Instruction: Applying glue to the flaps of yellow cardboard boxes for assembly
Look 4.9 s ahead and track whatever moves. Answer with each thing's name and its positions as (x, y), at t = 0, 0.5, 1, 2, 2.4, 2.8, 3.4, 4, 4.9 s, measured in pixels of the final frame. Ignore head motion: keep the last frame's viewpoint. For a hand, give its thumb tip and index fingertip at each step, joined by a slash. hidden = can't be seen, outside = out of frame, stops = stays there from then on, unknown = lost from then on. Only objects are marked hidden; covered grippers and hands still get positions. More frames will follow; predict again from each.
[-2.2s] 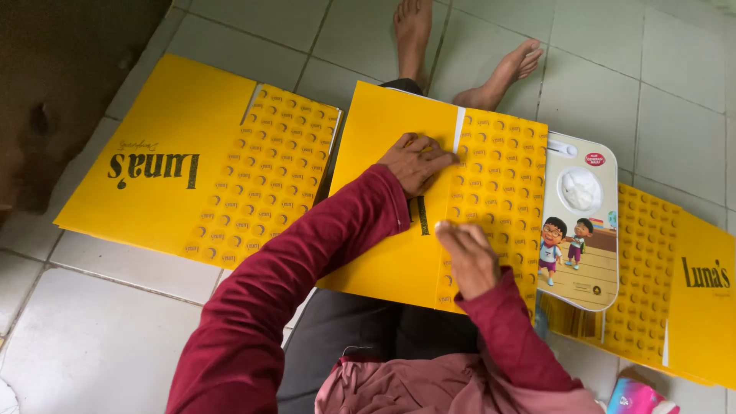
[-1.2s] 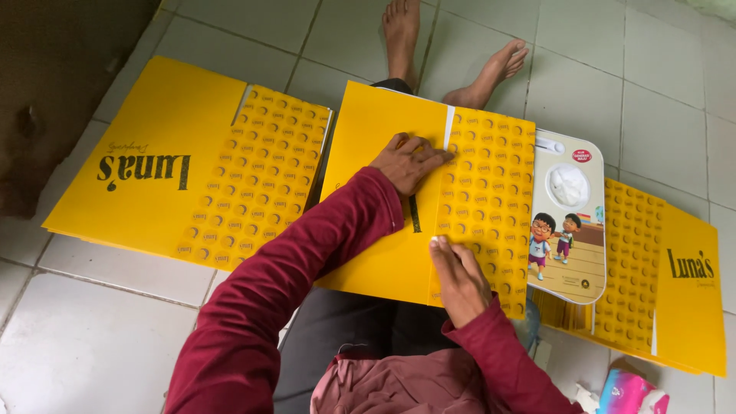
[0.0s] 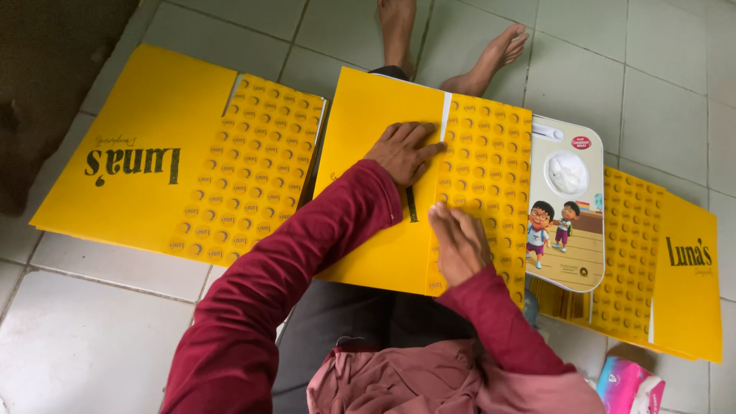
yellow Luna's cardboard box: (425, 189) (422, 190) (421, 189) (422, 189) (422, 188) (422, 165) stops
crumpled white tissue wad: (437, 207) (443, 153) (434, 199) (433, 219) (442, 134) (440, 212) (432, 108) (443, 222) (446, 229)
left hand: (423, 160)/(440, 145) (419, 160)/(443, 134) (422, 160)/(438, 145) (424, 160)/(439, 145) (421, 152)/(432, 136) (418, 124)/(425, 108) (415, 124)/(421, 104) (424, 132)/(431, 114) (418, 170)/(416, 133)
right hand: (446, 232)/(432, 213) (450, 183)/(439, 162) (448, 223)/(432, 205) (448, 236)/(430, 224) (445, 157)/(435, 146) (448, 233)/(433, 217) (438, 133)/(425, 118) (456, 244)/(438, 229) (453, 253)/(438, 232)

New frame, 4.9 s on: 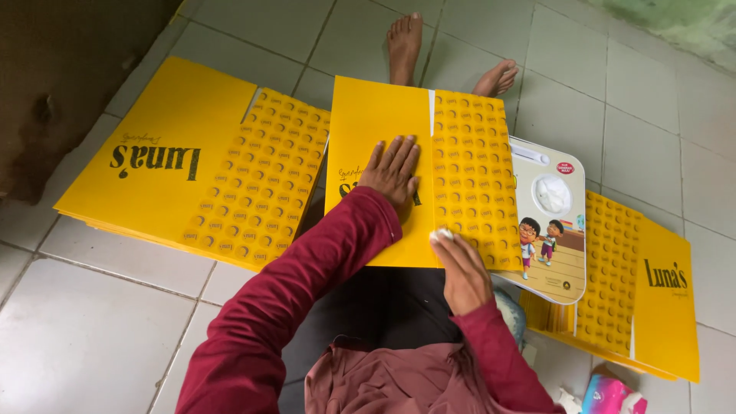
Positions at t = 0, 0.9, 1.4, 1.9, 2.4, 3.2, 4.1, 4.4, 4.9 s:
yellow Luna's cardboard box: (421, 175) (417, 173) (419, 182) (381, 207) (236, 177) (236, 157) (226, 157) stops
crumpled white tissue wad: (442, 236) (433, 124) (454, 321) (458, 315) (340, 296) (308, 248) (320, 234) stops
left hand: (418, 181)/(417, 148) (415, 178)/(415, 147) (412, 188)/(412, 158) (293, 266)/(280, 235) (98, 230)/(67, 202) (123, 175)/(100, 157) (91, 164)/(81, 156) (88, 155)/(78, 146) (83, 160)/(74, 151)
right hand: (447, 259)/(434, 238) (438, 158)/(425, 129) (464, 328)/(456, 323) (457, 297)/(456, 291) (325, 273)/(323, 262) (295, 227)/(301, 226) (303, 218)/(322, 207) stops

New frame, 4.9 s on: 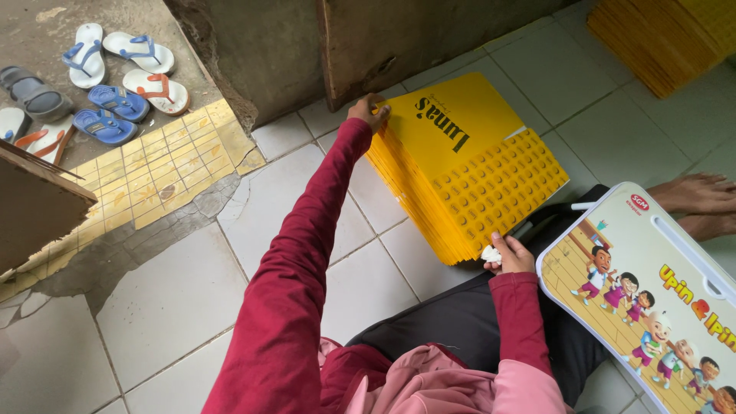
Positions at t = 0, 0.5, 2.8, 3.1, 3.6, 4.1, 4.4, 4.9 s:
yellow Luna's cardboard box: (468, 159) (469, 157) (510, 105) (478, 158) (470, 161) stops
crumpled white tissue wad: (491, 254) (489, 253) (510, 232) (479, 233) (481, 233) (470, 240) (461, 244) (459, 256)
right hand: (492, 233)/(505, 235) (489, 232)/(501, 235) (523, 199)/(527, 193) (487, 214)/(491, 216) (497, 214)/(516, 213) (484, 220)/(506, 225) (476, 224)/(497, 228) (463, 233)/(493, 232)

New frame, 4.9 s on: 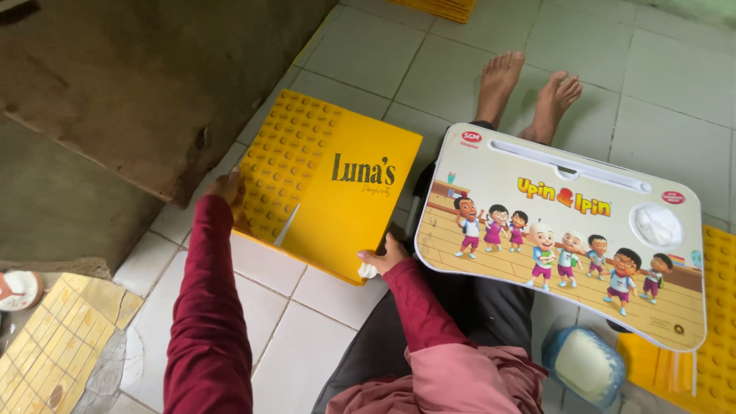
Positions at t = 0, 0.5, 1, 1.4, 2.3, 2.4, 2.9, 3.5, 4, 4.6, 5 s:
yellow Luna's cardboard box: (324, 185) (308, 181) stops
crumpled white tissue wad: (368, 270) (491, 324) (613, 258) (641, 214) hidden hidden hidden (654, 222) stops
yellow Luna's cardboard box: (719, 316) (719, 316) (719, 316) (719, 316) outside outside (536, 230) (523, 235) (538, 226) (568, 228) (583, 227)
left hand: (249, 167)/(240, 178) (483, 329)/(494, 306) (621, 266)/(648, 254) (636, 237)/(655, 220) (708, 276)/(724, 301) (646, 252)/(675, 266) (409, 261)/(437, 248) (456, 309)/(462, 324) (472, 311)/(476, 317) (460, 326)/(439, 282) (481, 295)/(476, 294)
right hand: (355, 250)/(387, 227) (508, 316)/(543, 293) (709, 394)/(717, 382) (724, 411)/outside outside outside (703, 221)/(685, 211) (529, 350)/(545, 316) (620, 352)/(621, 335) (574, 335)/(586, 327) (567, 330)/(576, 326)

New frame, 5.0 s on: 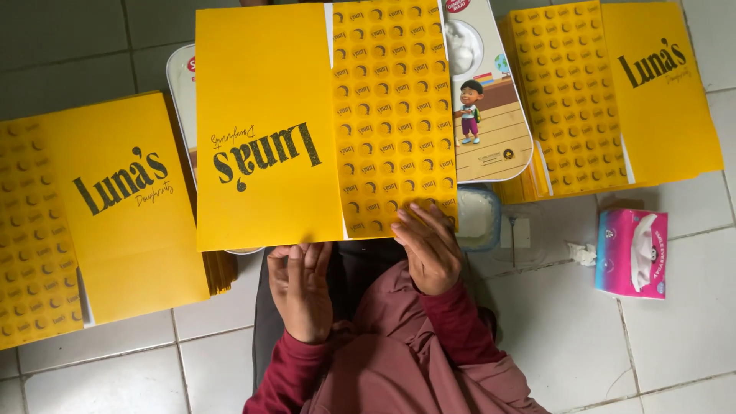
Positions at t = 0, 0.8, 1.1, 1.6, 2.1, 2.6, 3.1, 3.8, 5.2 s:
yellow Luna's cardboard box: (328, 124) (320, 128) stops
thin glue applicator stick: (512, 239) (512, 239) (514, 237) (527, 229) (498, 215) (488, 212) (478, 209) (509, 219) (478, 228)
left hand: (293, 254)/(293, 253) (263, 238)/(277, 232) (304, 220)/(299, 205) (304, 215)/(298, 196) (303, 218)/(298, 201) (302, 221)/(299, 206) (305, 220)/(302, 206) stops
right hand: (397, 228)/(395, 225) (455, 229)/(449, 228) (516, 250)/(525, 249) (547, 235)/(547, 237) (517, 221)/(519, 222) (467, 214)/(464, 208) (492, 213)/(494, 211) (538, 222)/(539, 221) (491, 222)/(493, 223)

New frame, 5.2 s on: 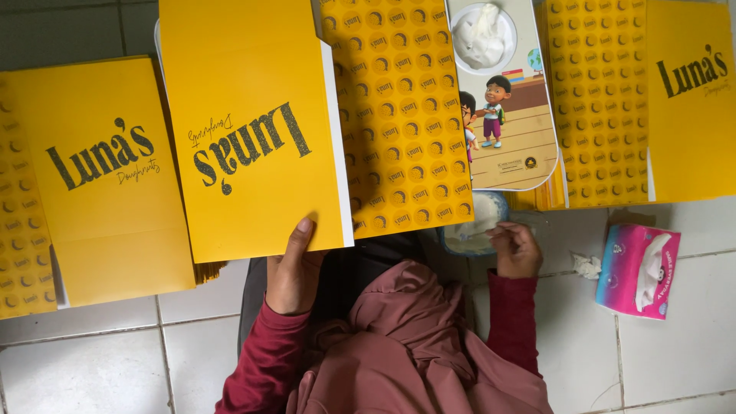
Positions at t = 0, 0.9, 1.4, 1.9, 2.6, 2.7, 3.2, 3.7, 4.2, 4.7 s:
yellow Luna's cardboard box: (320, 118) (307, 105) (290, 106) (293, 101) (293, 99) (291, 100) (286, 101) (293, 101) stops
thin glue applicator stick: (483, 232) (481, 228) (369, 207) (370, 224) (368, 192) (365, 182) (354, 119) (342, 147) (340, 75) (340, 82)
left hand: (302, 218)/(301, 203) (317, 223)/(310, 196) (315, 228)/(314, 200) (317, 229)/(317, 202) (316, 229)/(314, 202) (314, 225)/(315, 204) (312, 220)/(318, 211) (317, 231)/(320, 206) stops
right hand: (497, 228)/(499, 229) (521, 233)/(525, 233) (386, 211)/(392, 207) (387, 225)/(392, 219) (381, 191)/(385, 188) (380, 181)/(385, 179) (375, 116)/(376, 112) (355, 138)/(361, 138) (356, 62)/(357, 64) (356, 65)/(355, 69)

